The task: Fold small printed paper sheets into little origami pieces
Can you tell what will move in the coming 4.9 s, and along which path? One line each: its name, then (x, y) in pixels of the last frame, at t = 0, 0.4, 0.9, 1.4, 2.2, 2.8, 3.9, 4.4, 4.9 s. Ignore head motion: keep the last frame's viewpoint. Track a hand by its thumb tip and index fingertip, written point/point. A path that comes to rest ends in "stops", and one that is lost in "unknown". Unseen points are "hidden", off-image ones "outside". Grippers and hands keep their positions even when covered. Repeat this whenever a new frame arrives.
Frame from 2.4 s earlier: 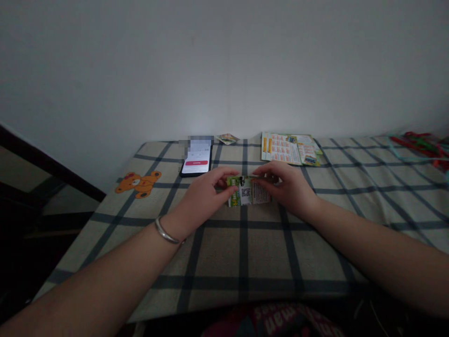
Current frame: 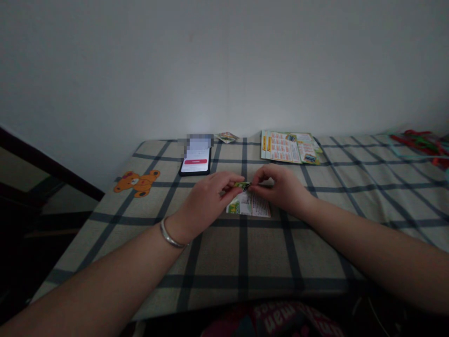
small green and white printed paper sheet: (248, 199) (251, 198) (247, 194) (244, 189) (244, 194) stops
left hand: (240, 188)/(243, 182) (240, 189)/(241, 185) (234, 182)/(232, 180) (228, 176)/(232, 173) (229, 185)/(232, 185) (231, 186)/(235, 190) (231, 202)/(235, 195) (231, 204)/(233, 195) (232, 207)/(237, 196)
right hand: (252, 187)/(255, 186) (251, 185)/(253, 187) (251, 186)/(249, 179) (252, 180)/(253, 176) (256, 183)/(253, 183) (254, 183)/(249, 185) (246, 199)/(246, 191) (245, 203)/(246, 191) (245, 205)/(246, 192)

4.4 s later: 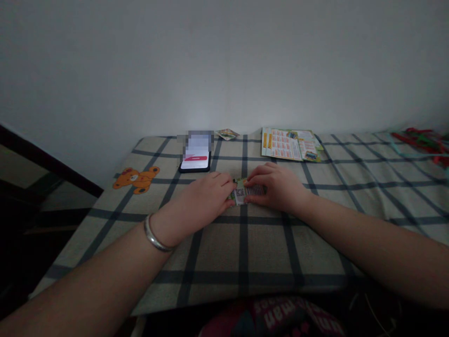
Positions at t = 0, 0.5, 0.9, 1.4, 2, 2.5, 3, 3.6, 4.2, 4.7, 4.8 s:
left hand: (231, 201)/(234, 192) (233, 203)/(237, 192) (234, 202)/(241, 203) (234, 206)/(236, 187) (233, 201)/(235, 181) (230, 198)/(232, 177) (232, 197)/(234, 172) (231, 182)/(234, 182) (238, 186)/(241, 177) (237, 183)/(239, 181) (236, 181)/(237, 180)
right hand: (245, 200)/(246, 188) (245, 201)/(247, 189) (246, 198)/(248, 189) (252, 194)/(250, 185) (251, 201)/(247, 192) (251, 199)/(248, 187) (252, 199)/(246, 177) (253, 185)/(247, 178) (253, 179)/(251, 177) (250, 180)/(250, 178) (249, 183)/(249, 179)

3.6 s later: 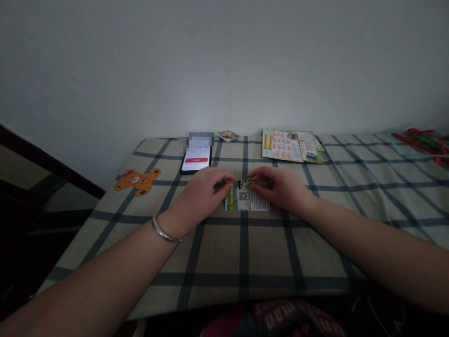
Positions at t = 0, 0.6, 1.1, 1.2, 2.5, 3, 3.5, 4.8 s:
left hand: (231, 184)/(234, 184) (238, 188)/(242, 178) (238, 185)/(239, 183) (236, 183)/(238, 181) (235, 207)/(235, 198) (231, 210)/(236, 199) (228, 213)/(237, 196) (226, 212)/(236, 195)
right hand: (253, 187)/(248, 180) (253, 181)/(252, 179) (251, 181)/(250, 180) (249, 184)/(249, 181) (250, 189)/(245, 193) (248, 208)/(244, 200) (250, 216)/(236, 215) (263, 213)/(254, 217)

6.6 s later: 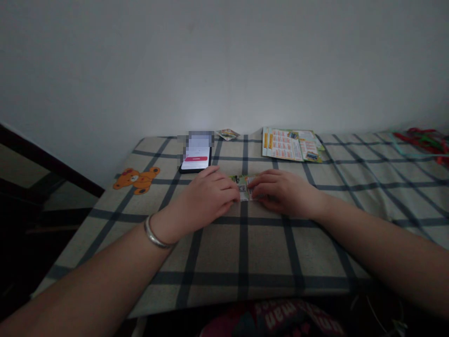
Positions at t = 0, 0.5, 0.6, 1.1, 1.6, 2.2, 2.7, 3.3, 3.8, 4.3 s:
small green and white printed paper sheet: (246, 188) (246, 186) (245, 186) (245, 186) (245, 185) (244, 185) (245, 185) (250, 193) (256, 198) (257, 198)
left hand: (232, 201)/(238, 202) (230, 198)/(241, 201) (228, 196)/(238, 202) (222, 192)/(228, 203) (219, 193)/(226, 203) (218, 194)/(226, 196) (227, 197)/(226, 198) (229, 195)/(232, 196) (234, 208)/(247, 206) (233, 208)/(247, 206)
right hand: (260, 202)/(252, 201) (260, 201)/(248, 202) (261, 202)/(249, 202) (266, 201)/(255, 203) (277, 200)/(267, 205) (275, 195)/(268, 194) (267, 203)/(261, 194) (266, 209)/(262, 209) (267, 211)/(266, 210) (261, 200)/(269, 203)

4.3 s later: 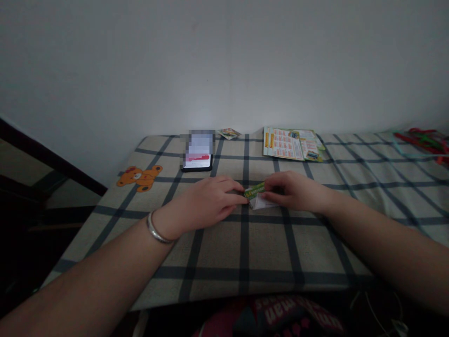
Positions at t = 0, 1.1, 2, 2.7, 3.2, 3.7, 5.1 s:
small green and white printed paper sheet: (257, 196) (256, 197) (256, 198) (248, 185) (244, 182) (244, 186) (249, 189)
left hand: (235, 205)/(248, 203) (235, 199)/(244, 191) (239, 202)/(243, 190) (230, 187)/(232, 168) (229, 179)/(234, 166) (232, 181)/(234, 171) (240, 184)/(242, 181)
right hand: (262, 197)/(270, 201) (256, 190)/(256, 190) (256, 193)/(258, 194) (263, 184)/(260, 182) (263, 189)/(261, 186) (261, 199)/(256, 195) (256, 183)/(262, 183)

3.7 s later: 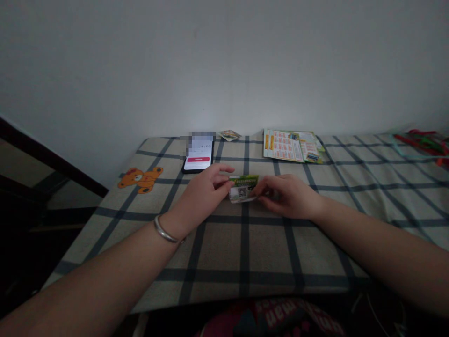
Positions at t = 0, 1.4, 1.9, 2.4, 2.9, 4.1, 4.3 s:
left hand: (233, 183)/(234, 173) (241, 186)/(243, 182) (237, 185)/(242, 179) (239, 186)/(243, 180) (237, 183)/(240, 179) (239, 184)/(238, 180) (238, 186)/(239, 183)
right hand: (261, 201)/(256, 196) (256, 185)/(262, 185) (255, 190)/(254, 176) (256, 184)/(257, 175) (255, 184)/(265, 177) (256, 183)/(262, 180) (253, 185)/(260, 184)

